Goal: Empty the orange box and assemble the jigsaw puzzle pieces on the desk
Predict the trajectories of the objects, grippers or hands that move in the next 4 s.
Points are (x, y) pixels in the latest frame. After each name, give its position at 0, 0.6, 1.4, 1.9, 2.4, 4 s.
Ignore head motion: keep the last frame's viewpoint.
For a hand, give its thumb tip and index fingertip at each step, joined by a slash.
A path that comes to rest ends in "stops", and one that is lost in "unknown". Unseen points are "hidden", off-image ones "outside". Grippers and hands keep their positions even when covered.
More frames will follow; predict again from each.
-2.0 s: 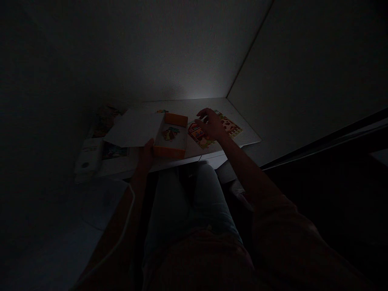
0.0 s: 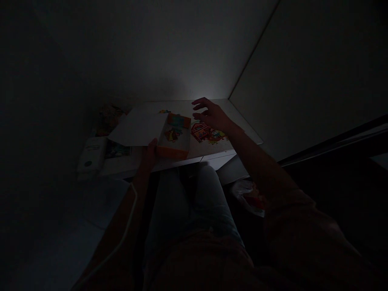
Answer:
small cluster of jigsaw pieces: hidden hidden (206, 127) (173, 133) stops
right hand: (195, 116)/(194, 106) (196, 134)/(193, 129) (207, 124)/(203, 125) (183, 114)/(178, 112) (193, 138)/(194, 132) (195, 121)/(193, 122)

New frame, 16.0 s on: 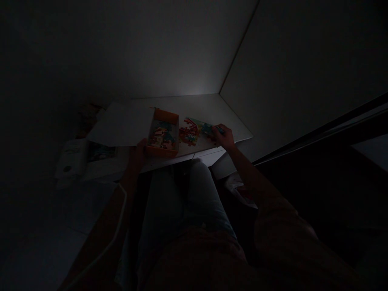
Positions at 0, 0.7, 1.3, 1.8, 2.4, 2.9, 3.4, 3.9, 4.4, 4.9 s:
large jigsaw puzzle section: (208, 130) (211, 122) (192, 103) (166, 127) (164, 129) (164, 129) hidden hidden hidden hidden
right hand: (212, 127)/(213, 132) (213, 109)/(216, 117) (198, 86)/(198, 95) (162, 114)/(168, 119) (175, 120)/(183, 113) (173, 128)/(172, 119) (170, 144)/(168, 131) (169, 132)/(169, 125) (171, 120)/(165, 115) (173, 119)/(165, 114)

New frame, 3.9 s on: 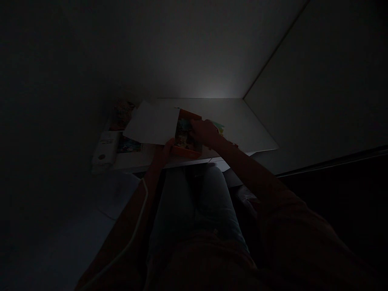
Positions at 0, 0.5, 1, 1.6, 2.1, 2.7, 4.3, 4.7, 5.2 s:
yellow-green jigsaw pieces: hidden hidden (196, 118) (189, 118) (189, 128) hidden hidden hidden hidden
right hand: (191, 132)/(191, 126) (195, 121)/(189, 116) (198, 121)/(190, 115) (196, 122)/(189, 116) (195, 128)/(188, 121) (189, 126)/(188, 123) (193, 123)/(189, 118) (185, 128)/(183, 124) (201, 120)/(199, 119)

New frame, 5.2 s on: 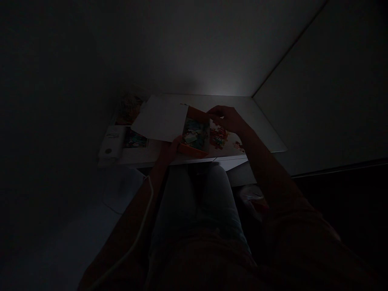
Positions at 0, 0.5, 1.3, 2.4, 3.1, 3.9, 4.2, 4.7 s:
red-spotted jigsaw piece: (239, 146) (242, 145) (220, 123) hidden hidden hidden hidden hidden
red and green jigsaw pieces: (218, 131) (218, 131) hidden (223, 134) (219, 129) (216, 124) (191, 125) (194, 123)
right hand: (208, 118)/(205, 117) (234, 151)/(237, 144) (208, 120)/(205, 116) (224, 145)/(220, 142) (204, 114)/(199, 115) (213, 120)/(214, 118) (190, 124)/(191, 119) (196, 115)/(198, 112)

